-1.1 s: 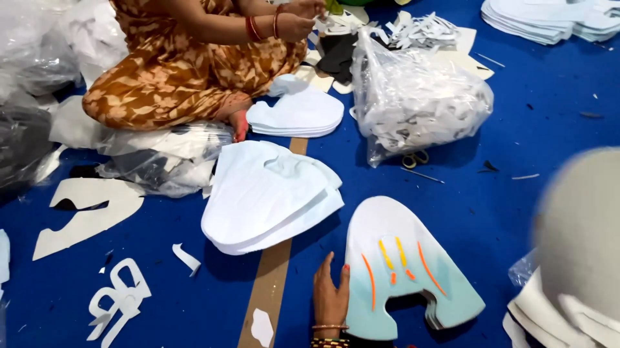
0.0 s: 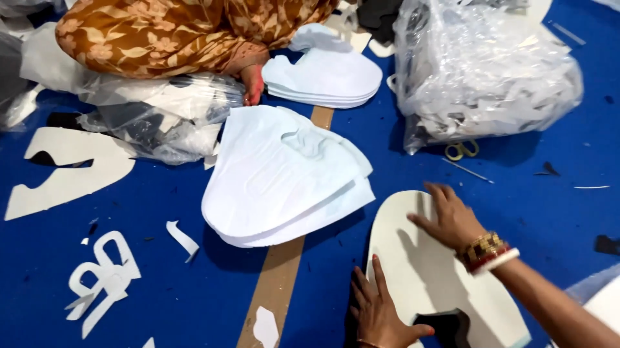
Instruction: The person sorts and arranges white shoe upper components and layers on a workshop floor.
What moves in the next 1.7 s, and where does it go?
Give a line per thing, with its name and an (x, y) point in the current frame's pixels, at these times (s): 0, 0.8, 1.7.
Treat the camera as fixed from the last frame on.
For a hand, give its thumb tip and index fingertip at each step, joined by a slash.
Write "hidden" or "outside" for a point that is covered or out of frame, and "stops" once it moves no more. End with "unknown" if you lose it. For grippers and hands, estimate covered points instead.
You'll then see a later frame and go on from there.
cream shoe upper lining piece: (428, 271) (422, 250) (432, 276)
left hand: (433, 326)/(368, 258) (405, 302)/(377, 243) (382, 285)/(368, 267)
right hand: (409, 215)/(428, 184) (454, 247)/(470, 256) (480, 269)/(478, 251)

